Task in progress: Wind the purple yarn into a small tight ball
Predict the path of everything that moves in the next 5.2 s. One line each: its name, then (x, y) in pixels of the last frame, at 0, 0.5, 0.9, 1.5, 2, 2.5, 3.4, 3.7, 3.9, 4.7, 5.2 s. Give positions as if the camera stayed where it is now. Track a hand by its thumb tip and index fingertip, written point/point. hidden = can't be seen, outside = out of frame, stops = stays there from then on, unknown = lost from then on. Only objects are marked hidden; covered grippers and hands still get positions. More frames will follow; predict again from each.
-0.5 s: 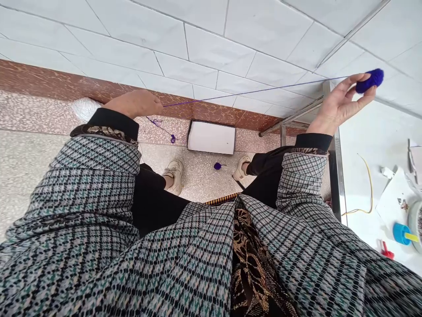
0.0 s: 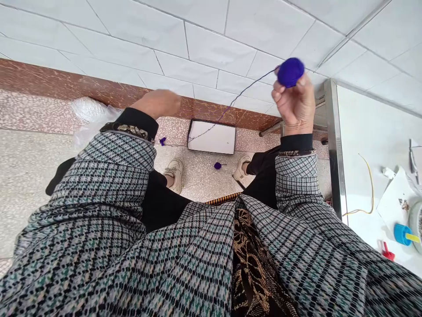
purple yarn ball: (291, 72) (256, 73) (228, 128) (227, 123) (236, 95) (283, 71) (263, 77) (259, 95) (257, 109) (232, 109) (264, 72)
left hand: (197, 110)/(178, 111) (224, 110)/(225, 118) (215, 111)/(210, 118) (215, 111)/(208, 115) (222, 124)/(215, 126) (225, 116)/(206, 119) (227, 127)/(209, 128) (223, 101)/(201, 107) (219, 86)/(199, 94) (229, 119)/(215, 127) (225, 123)/(216, 130)
right hand: (287, 77)/(284, 69) (252, 66)/(257, 75) (223, 139)/(225, 120) (228, 124)/(230, 108) (231, 100)/(240, 89) (285, 88)/(275, 57) (248, 84)/(256, 73) unknown

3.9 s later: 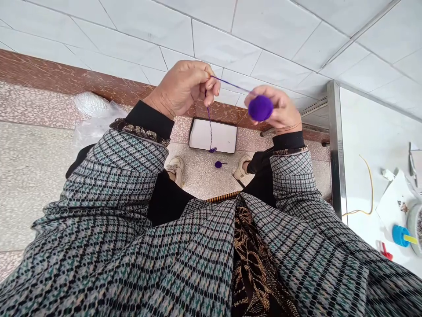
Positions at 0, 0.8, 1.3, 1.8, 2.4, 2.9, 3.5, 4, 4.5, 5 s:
purple yarn ball: (260, 108) (235, 108) (269, 71) (245, 117) (231, 124) (246, 81) (234, 106) (250, 78) (251, 78) (234, 120)
left hand: (224, 84)/(204, 91) (232, 118)/(218, 125) (228, 122)/(219, 128) (229, 114)/(214, 119) (231, 114)/(214, 117) (232, 122)/(218, 125) (231, 125)/(218, 126) (228, 127)/(217, 129) (225, 124)/(216, 127) (215, 111)/(209, 116)
right hand: (261, 119)/(250, 101) (233, 115)/(234, 102) (265, 72)/(259, 69) (242, 122)/(235, 106) (229, 125)/(230, 107) (237, 87)/(248, 78) (235, 103)/(243, 90) (247, 86)/(252, 78) (247, 83)/(251, 77) (237, 130)/(230, 111)

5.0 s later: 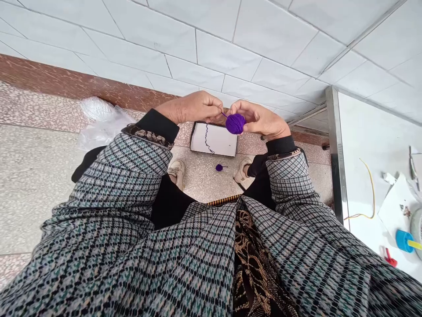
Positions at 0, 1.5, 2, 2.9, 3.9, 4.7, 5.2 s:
purple yarn ball: (235, 123) (219, 140) (227, 120) (228, 117) (219, 151) (234, 132) (206, 148)
left hand: (217, 115)/(211, 120) (207, 142)/(205, 149) (204, 142)/(205, 147) (209, 151)/(206, 156) (210, 150)/(204, 154) (209, 148)/(210, 151) (215, 148)/(214, 151)
right hand: (238, 133)/(231, 115) (226, 151)/(220, 140) (228, 124)/(231, 120) (223, 124)/(229, 120) (224, 157)/(220, 147) (238, 130)/(235, 131) unknown

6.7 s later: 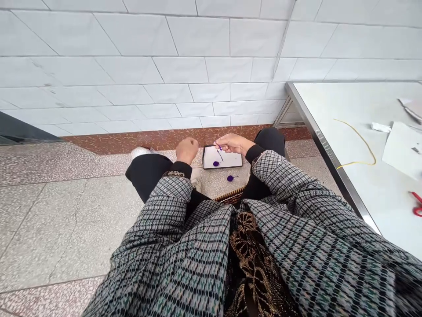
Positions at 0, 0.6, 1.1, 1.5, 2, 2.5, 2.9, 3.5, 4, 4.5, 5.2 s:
purple yarn coil: (218, 149) (205, 120) (211, 110) (211, 126) (213, 118) (212, 127) (216, 120) (212, 118) (215, 129) (215, 115) (214, 117)
right hand: (214, 144)/(215, 145) (209, 124)/(209, 122) (210, 107)/(209, 104) (211, 128)/(213, 128) (210, 113)/(210, 113) (208, 124)/(208, 125) (213, 115)/(212, 116) (210, 113)/(210, 113) (212, 129)/(213, 129) (210, 110)/(213, 112) (205, 109)/(212, 115)

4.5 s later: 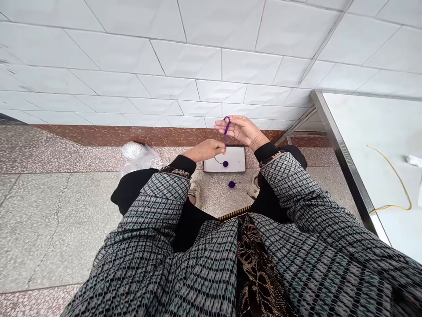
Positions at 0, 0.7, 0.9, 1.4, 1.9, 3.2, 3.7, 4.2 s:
purple yarn coil: (227, 124) (226, 127) (225, 132) (225, 133) (224, 142) (226, 129) (222, 135) (224, 136)
left hand: (224, 150)/(221, 156) (220, 148)/(219, 153) (226, 153)/(225, 158) (211, 134)/(212, 139) (216, 137)/(216, 142) (228, 154)/(227, 159) (206, 129)/(209, 133) (219, 141)/(220, 145)
right hand: (221, 117)/(225, 121) (216, 117)/(224, 124) (217, 126)/(222, 131) (214, 125)/(221, 131) (219, 141)/(222, 145) (219, 124)/(224, 128) (214, 130)/(221, 135) (224, 137)/(224, 141)

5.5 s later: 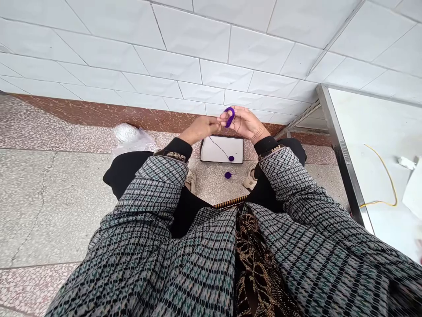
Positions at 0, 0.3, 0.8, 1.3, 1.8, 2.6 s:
purple yarn coil: (230, 116) (228, 120) (229, 114) (224, 131) (227, 114) (231, 106)
left hand: (219, 128)/(219, 132) (225, 138)/(224, 142) (223, 133)/(222, 137) (217, 123)/(217, 127) (225, 115)/(222, 116) (233, 110)/(226, 109)
right hand: (218, 106)/(229, 114) (224, 117)/(225, 122) (217, 105)/(228, 113) (220, 129)/(222, 133) (217, 99)/(228, 110) (223, 92)/(227, 106)

